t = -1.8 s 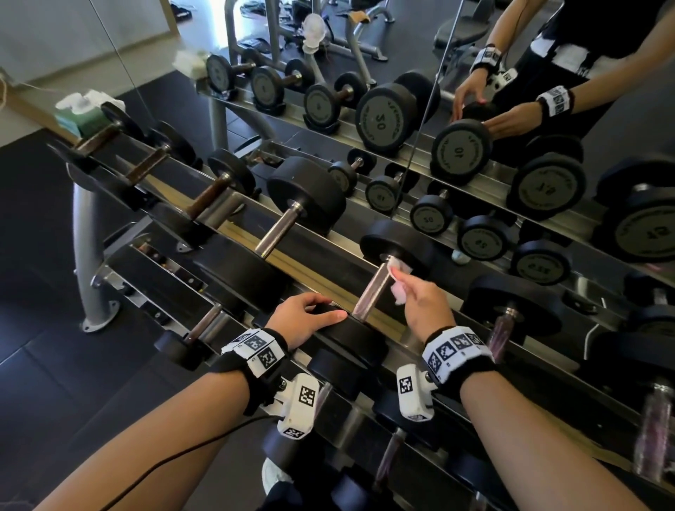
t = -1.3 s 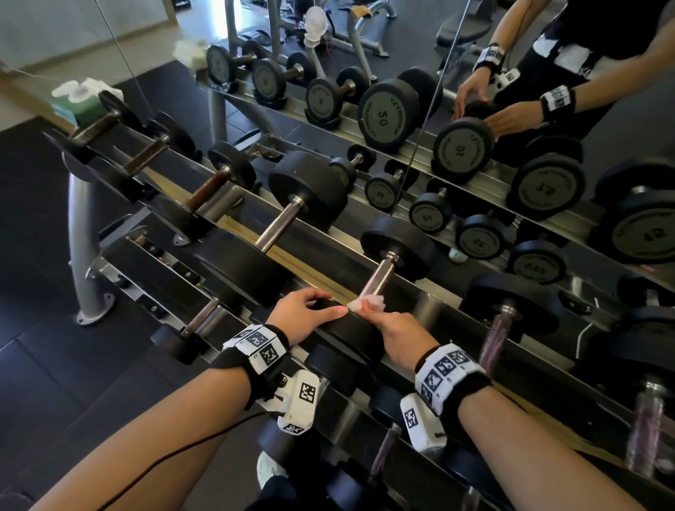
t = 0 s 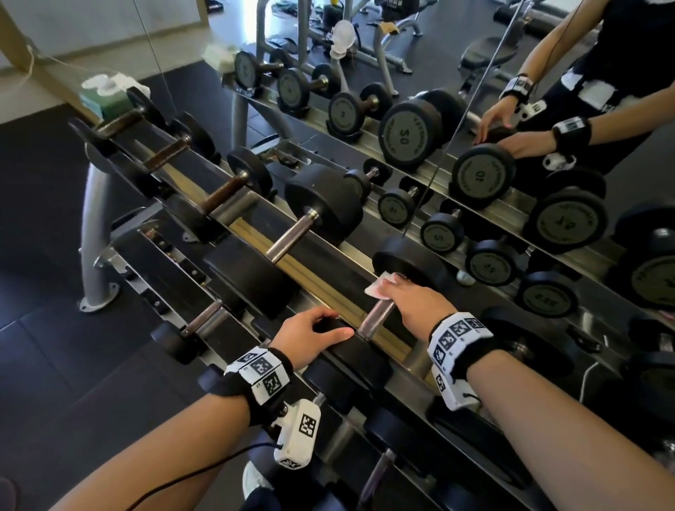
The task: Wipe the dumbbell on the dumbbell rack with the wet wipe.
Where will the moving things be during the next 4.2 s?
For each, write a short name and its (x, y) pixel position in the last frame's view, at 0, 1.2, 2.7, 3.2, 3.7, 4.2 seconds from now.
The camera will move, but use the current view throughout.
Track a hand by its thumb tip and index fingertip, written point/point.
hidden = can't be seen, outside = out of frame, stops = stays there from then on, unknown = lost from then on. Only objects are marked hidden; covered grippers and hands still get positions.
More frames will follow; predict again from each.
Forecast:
pink-white wet wipe: (380, 287) (373, 319) (381, 307) (369, 326) (409, 330) (406, 326)
right hand: (406, 307)/(370, 288) (382, 328)/(359, 328) (387, 303)/(370, 299) (380, 339)/(358, 325) (415, 325)/(399, 323) (411, 326)/(405, 319)

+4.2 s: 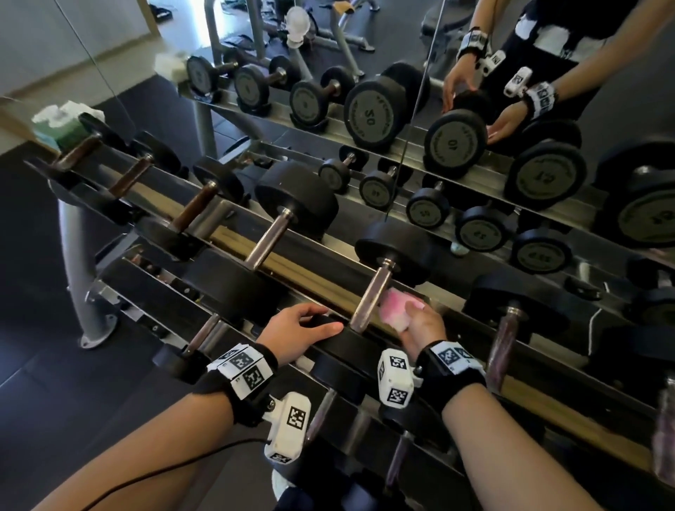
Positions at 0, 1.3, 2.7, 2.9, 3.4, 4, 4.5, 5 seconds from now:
pink-white wet wipe: (399, 309) (392, 308) (388, 323) (371, 325) (391, 308) (411, 301) (377, 324) (486, 338)
left hand: (341, 324)/(331, 308) (339, 327)/(331, 310) (340, 327)/(331, 312) (340, 327)/(331, 312) (340, 327)/(332, 311) (340, 325)/(330, 313) (340, 326)/(331, 314) (385, 333)/(392, 305)
right hand: (403, 309)/(396, 303) (394, 323)/(397, 292) (387, 307)/(383, 303) (377, 327)/(377, 306) (395, 309)/(404, 294) (414, 288)/(423, 292) (383, 330)/(379, 321) (505, 342)/(495, 327)

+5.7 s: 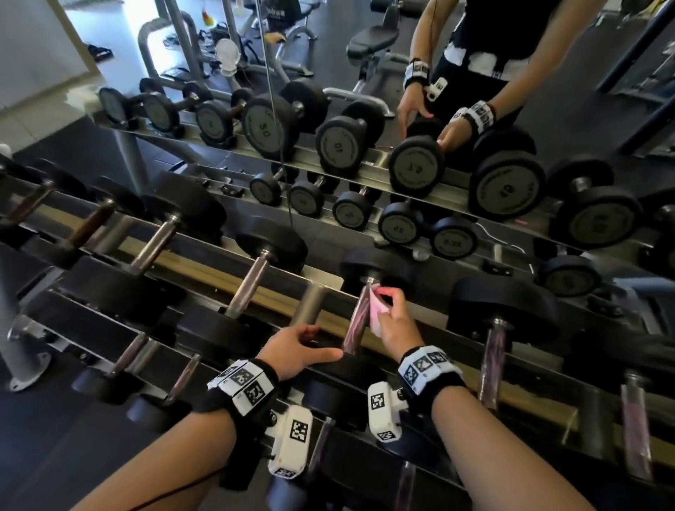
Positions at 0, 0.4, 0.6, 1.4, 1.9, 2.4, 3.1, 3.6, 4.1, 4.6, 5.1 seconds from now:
pink-white wet wipe: (378, 310) (368, 344) (389, 316) (385, 299) (359, 346) (365, 299) (356, 293) (342, 300) (343, 340) (348, 324) (392, 333)
right hand: (379, 310)/(374, 294) (361, 344)/(366, 347) (392, 310)/(390, 310) (381, 297)/(383, 300) (346, 347)/(360, 351) (378, 318)/(360, 293) (369, 306)/(354, 299) (343, 303)/(346, 306) (344, 344)/(340, 347) (357, 330)/(343, 325) (401, 326)/(396, 322)

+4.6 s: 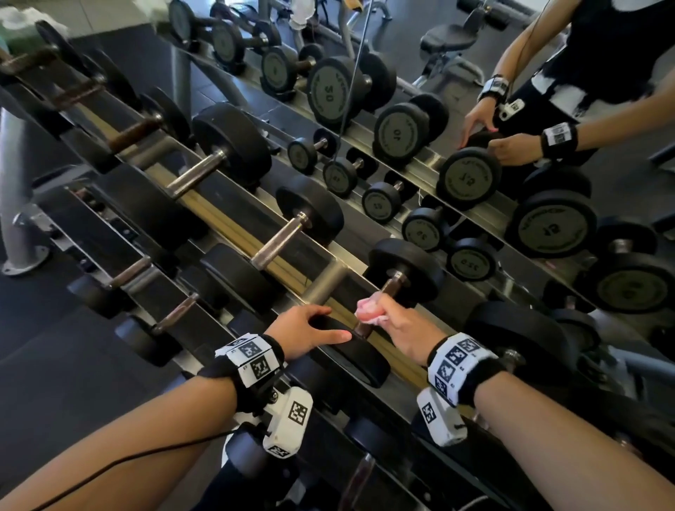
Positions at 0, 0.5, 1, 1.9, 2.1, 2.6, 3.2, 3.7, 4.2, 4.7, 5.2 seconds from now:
pink-white wet wipe: (370, 310) (412, 332) (401, 312) (393, 320) (387, 324) (386, 332) (391, 336) (384, 339) (379, 320) (351, 294) (366, 295)
left hand: (350, 337)/(331, 310) (349, 338)/(334, 310) (348, 337)/(335, 313) (350, 337)/(337, 315) (349, 336)/(336, 315) (351, 336)/(336, 315) (349, 336)/(335, 314) (350, 336)/(337, 313) (365, 322)/(373, 297) (342, 282)/(342, 283) (372, 288)/(382, 287)
right hand: (377, 318)/(364, 310) (421, 328)/(420, 323) (405, 316)/(408, 306) (393, 331)/(403, 297) (389, 333)/(399, 295) (387, 332)/(399, 311) (403, 338)/(408, 313) (385, 340)/(392, 320) (400, 314)/(408, 302) (385, 358)/(381, 334) (374, 367)/(375, 345)

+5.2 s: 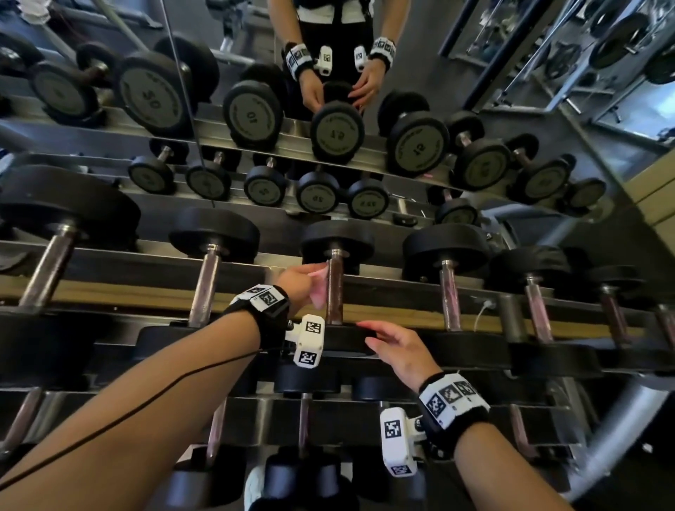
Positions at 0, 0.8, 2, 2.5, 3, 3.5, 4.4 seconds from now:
pink-white wet wipe: (319, 287) (321, 287) (308, 308) (319, 288) (310, 288) (314, 309) (316, 304)
left hand: (321, 278)/(327, 270) (330, 279)/(339, 281) (301, 307)/(314, 301) (319, 291)/(331, 271) (306, 286)/(318, 269) (309, 309)/(327, 292) (313, 304)/(323, 289)

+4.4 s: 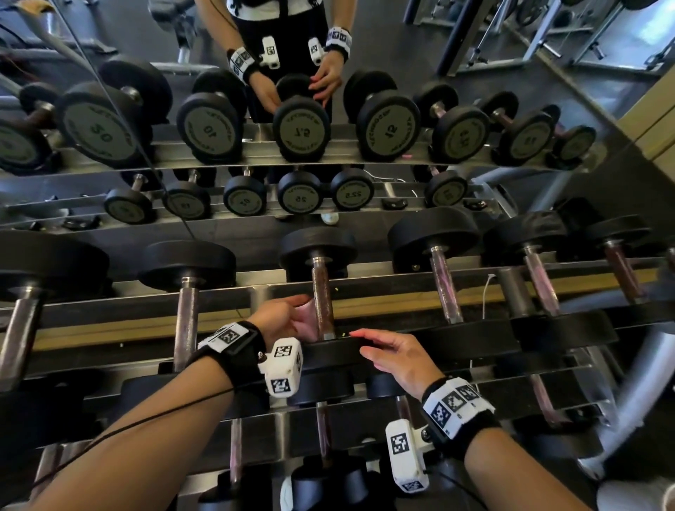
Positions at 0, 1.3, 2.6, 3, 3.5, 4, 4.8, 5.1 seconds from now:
pink-white wet wipe: (306, 318) (306, 320) (433, 270) (445, 296) (430, 274) (450, 312) (446, 284) (431, 292)
left hand: (302, 320)/(310, 300) (297, 328)/(320, 306) (441, 264)/(443, 261) (455, 291)/(459, 294) (439, 266)/(439, 264) (465, 313)/(463, 319) (449, 291)/(463, 295) (439, 280)/(443, 282)
right hand: (362, 351)/(353, 334) (356, 352)/(350, 335) (500, 323)/(490, 320) stops

